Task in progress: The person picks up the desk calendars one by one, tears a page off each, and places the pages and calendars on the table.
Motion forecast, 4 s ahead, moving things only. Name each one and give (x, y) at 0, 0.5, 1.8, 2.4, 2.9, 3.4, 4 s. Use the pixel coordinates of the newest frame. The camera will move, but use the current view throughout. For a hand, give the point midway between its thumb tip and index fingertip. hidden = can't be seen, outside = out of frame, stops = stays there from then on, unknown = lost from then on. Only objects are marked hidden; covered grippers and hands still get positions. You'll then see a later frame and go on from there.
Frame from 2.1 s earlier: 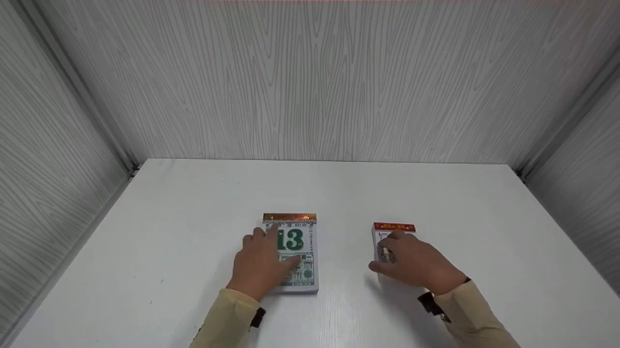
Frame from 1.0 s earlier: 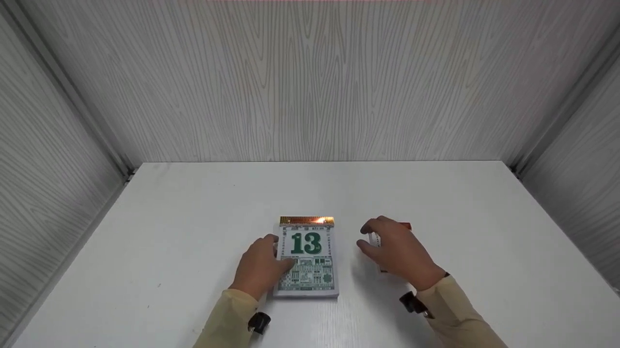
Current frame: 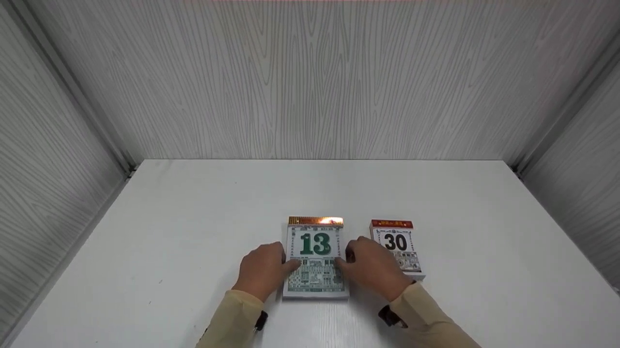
large green-print tear-off calendar: (316, 257) (316, 257) (321, 253) (318, 248) stops
calendar page with green 13: (316, 259) (316, 259) (321, 255) (318, 251) stops
left hand: (289, 260) (289, 260) (295, 246) (284, 225) (288, 227) (297, 220) (296, 213)
right hand: (337, 257) (337, 258) (337, 247) (337, 242) (336, 239) (338, 235) (341, 227)

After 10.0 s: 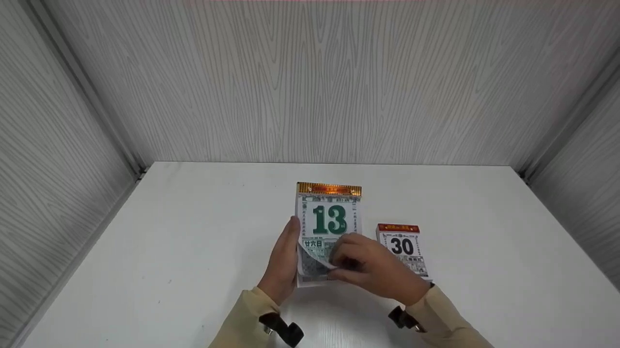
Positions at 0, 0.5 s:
right hand: (328, 267) (331, 253)

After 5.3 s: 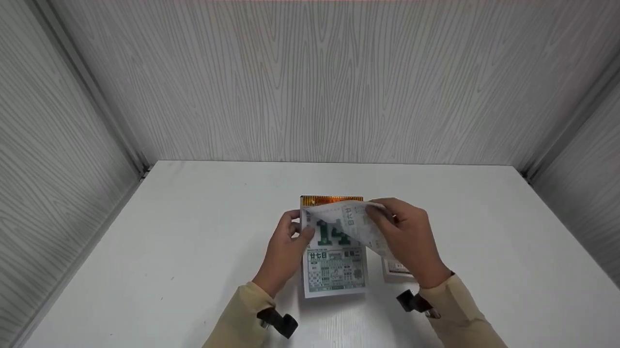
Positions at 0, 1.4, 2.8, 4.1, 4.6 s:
large green-print tear-off calendar: (333, 246) (337, 250) (339, 254) stops
left hand: (307, 214) (312, 217) (314, 220) stops
right hand: (361, 206) (371, 192) (373, 193) (380, 191) (382, 190)

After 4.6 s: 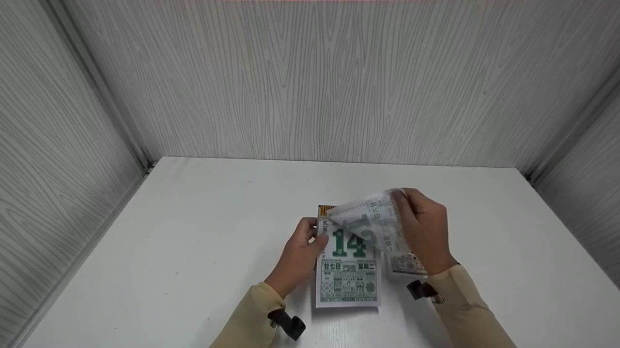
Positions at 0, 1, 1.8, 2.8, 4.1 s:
calendar page with green 13: (374, 218) (377, 219) (379, 219) (381, 220) (409, 208)
right hand: (388, 190) (395, 188) (397, 187) (400, 186) (433, 178)

